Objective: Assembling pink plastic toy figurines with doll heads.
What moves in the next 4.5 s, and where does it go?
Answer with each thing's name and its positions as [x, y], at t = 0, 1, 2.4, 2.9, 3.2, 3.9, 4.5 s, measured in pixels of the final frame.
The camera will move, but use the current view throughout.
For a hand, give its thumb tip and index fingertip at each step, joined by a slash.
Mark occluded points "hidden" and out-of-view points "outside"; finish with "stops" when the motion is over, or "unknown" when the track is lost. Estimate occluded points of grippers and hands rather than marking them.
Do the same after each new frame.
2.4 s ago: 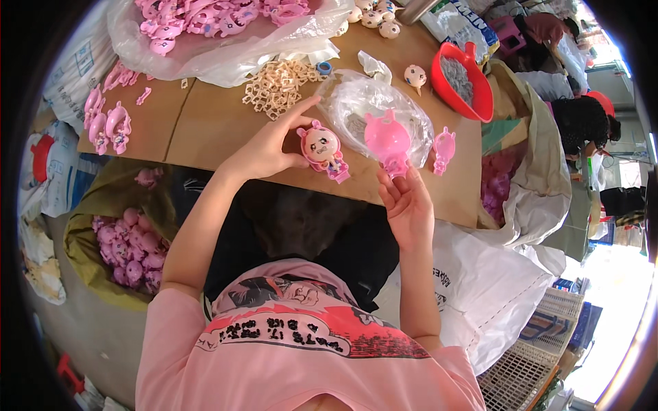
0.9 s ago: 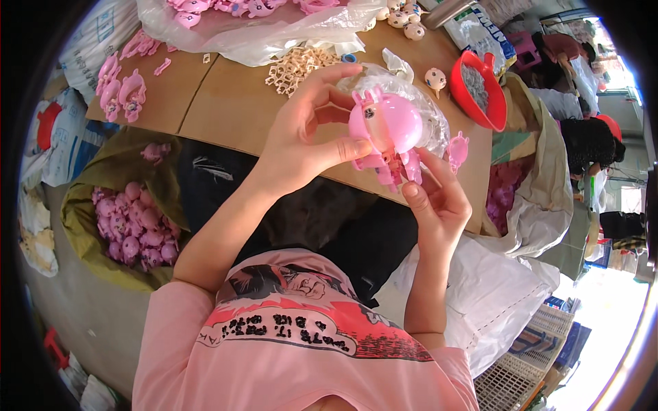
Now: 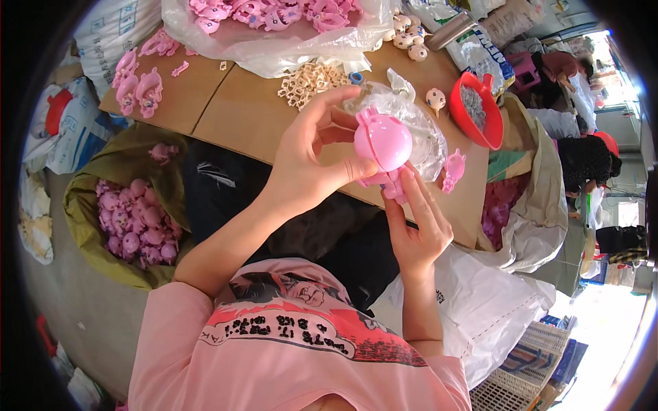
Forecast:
pink figurine front half with doll face: [366, 150] [395, 203] [390, 208] [378, 179] [379, 154] [372, 165] [369, 169]
pink figurine back shell: [390, 147] [400, 182] [395, 178] [384, 156] hidden hidden hidden
left hand: [377, 167]/[359, 95] [361, 206]/[421, 161] [363, 219]/[415, 154] [363, 185]/[379, 130] [365, 141]/[376, 117] [367, 148]/[372, 136] [364, 152]/[367, 140]
right hand: [394, 191]/[407, 166] [411, 207]/[428, 189] [393, 232]/[425, 194] [391, 214]/[412, 164] [408, 179]/[394, 161] [378, 196]/[362, 184] [377, 196]/[358, 190]

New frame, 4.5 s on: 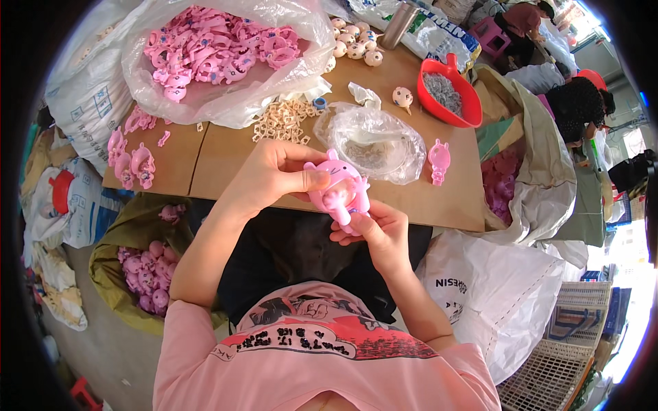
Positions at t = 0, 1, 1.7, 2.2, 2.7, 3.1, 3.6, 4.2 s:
pink figurine front half with doll face: [340, 189] [359, 186] [359, 214] [382, 237] [343, 207] [315, 276] [327, 247] [333, 249]
pink figurine back shell: hidden hidden hidden [354, 238] [329, 221] [331, 289] [349, 248] [352, 249]
left hand: [327, 176]/[332, 163] [334, 184]/[350, 168] [346, 232]/[345, 175] [346, 268]/[359, 204] [339, 246]/[314, 200] [301, 299]/[332, 234] [333, 275]/[336, 223] [325, 264]/[338, 221]
right hand: [354, 211]/[340, 209] [368, 212]/[360, 195] [364, 242]/[355, 212] [398, 248]/[389, 207] [323, 250]/[361, 202] [345, 316]/[327, 255] [344, 275]/[358, 226] [339, 275]/[357, 224]

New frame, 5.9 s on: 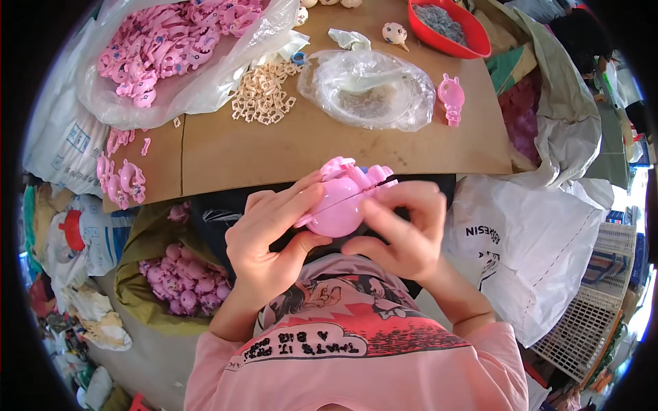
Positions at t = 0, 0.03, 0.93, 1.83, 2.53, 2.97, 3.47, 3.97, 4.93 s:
pink figurine front half with doll face: [339, 185] [340, 186] [346, 193] [339, 193] [334, 214] [347, 238] [356, 179] [332, 172] [361, 218]
pink figurine back shell: [342, 214] [343, 215] [339, 226] hidden [331, 191] [344, 213] hidden hidden hidden
left hand: [329, 234]/[323, 190] [327, 236]/[321, 192] [318, 241]/[314, 203] [321, 189]/[323, 160] [313, 228]/[319, 168] [332, 256]/[341, 193] [304, 193]/[316, 144] [338, 203]/[325, 158] [341, 226]/[341, 158]
right hand: [347, 241]/[354, 204] [350, 246]/[363, 193] [427, 223]/[391, 149] [355, 221]/[343, 199] [364, 230]/[364, 191] [369, 253]/[373, 212] [389, 195]/[373, 174] [365, 203]/[353, 188] [387, 205]/[364, 172]

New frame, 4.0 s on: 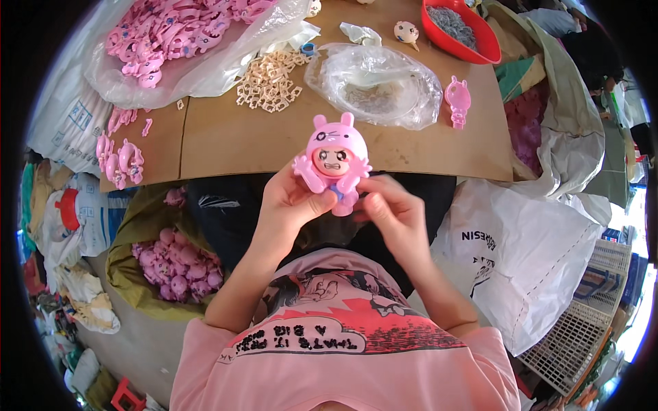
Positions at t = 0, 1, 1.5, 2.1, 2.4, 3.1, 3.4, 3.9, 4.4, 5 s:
pink figurine front half with doll face: [334, 164] [360, 212] [338, 166] [341, 131] [346, 136] [347, 132] [333, 121] [341, 155] [320, 195] [323, 226]
pink figurine back shell: hidden hidden [323, 174] [323, 137] [329, 143] [327, 142] [315, 131] [316, 150] [317, 169] [320, 196]
left hand: [338, 196]/[328, 150] [340, 219]/[344, 151] [296, 154]/[316, 161] [332, 180]/[333, 124] [343, 181]/[339, 121] [367, 192]/[322, 107] [357, 179]/[312, 100] [288, 124]/[328, 138] [297, 216]/[306, 135] [305, 254]/[306, 164]
right hand: [365, 198]/[354, 182] [388, 201]/[367, 167] [347, 229]/[370, 170] [345, 182]/[340, 122] [350, 183]/[342, 130] [366, 155]/[352, 123] [346, 186]/[336, 121] [357, 193]/[332, 188] [354, 215]/[357, 162] [353, 236]/[361, 195]

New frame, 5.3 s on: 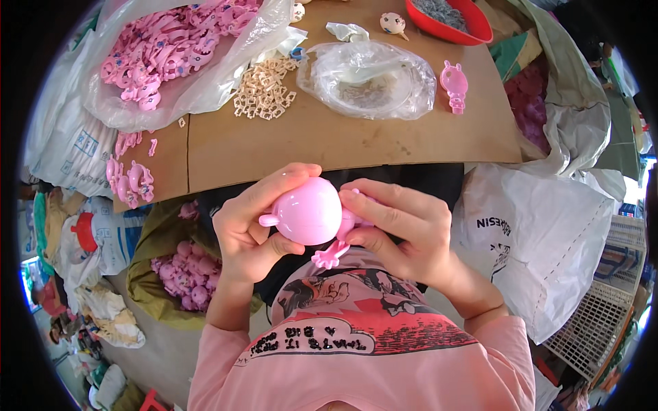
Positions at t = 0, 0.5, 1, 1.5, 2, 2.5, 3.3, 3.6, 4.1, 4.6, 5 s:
pink figurine front half with doll face: [321, 228] [351, 144] [371, 156] [335, 190] [338, 209] [342, 190] [328, 174] [327, 176] [333, 176] [330, 165] [344, 169]
pink figurine back shell: [314, 200] [338, 160] [356, 130] [326, 175] [340, 170] [338, 163] hidden hidden hidden [311, 172] [321, 168]
left hand: [310, 257]/[298, 171] [274, 168]/[293, 129] [345, 185]/[334, 151] [325, 202]/[307, 176] [315, 213]/[309, 201] [308, 204]/[293, 179] [283, 163]/[311, 153] [284, 166]/[311, 159] [291, 171]/[315, 147] [289, 167]/[314, 141] [357, 238]/[311, 133]
right hand: [348, 239]/[349, 194] [381, 166]/[356, 155] [369, 186]/[372, 151] [348, 217]/[330, 166] [345, 233]/[327, 193] [379, 181]/[366, 132] [343, 205]/[335, 192] [334, 208]/[327, 201] [343, 211]/[331, 208] [352, 195]/[345, 186] [360, 219]/[341, 130]

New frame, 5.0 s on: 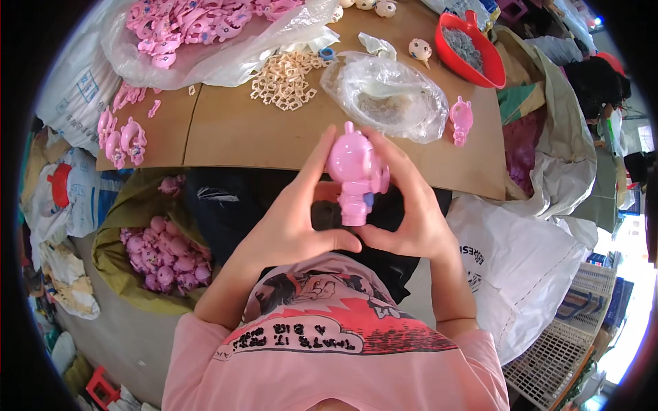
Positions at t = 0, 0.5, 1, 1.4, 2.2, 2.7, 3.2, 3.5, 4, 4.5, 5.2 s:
pink figurine front half with doll face: [363, 175] [366, 182] [361, 187] [371, 182] [345, 207] [355, 222] [352, 213] [325, 200] [353, 191] [347, 193] [331, 183]
pink figurine back shell: [341, 170] [347, 179] [342, 183] [349, 177] [374, 208] [380, 222] [378, 211] [332, 174] [325, 191] [337, 217] hidden
left hand: [361, 242]/[337, 134] [334, 234]/[347, 137] [335, 231]/[345, 148] [350, 232]/[339, 131] [356, 242]/[361, 166] [347, 238]/[363, 189] [349, 233]/[355, 179] [293, 189]/[328, 150] [325, 215]/[326, 154] [336, 241]/[330, 170] [303, 165]/[319, 143]
right hand: [364, 225]/[373, 138] [362, 238]/[373, 151] [361, 237]/[368, 161] [371, 233]/[377, 154] [361, 243]/[380, 169] [358, 263]/[379, 183] [361, 256]/[379, 173] [413, 223]/[403, 151] [349, 226]/[365, 181] [357, 231]/[379, 196] [366, 207]/[350, 186]

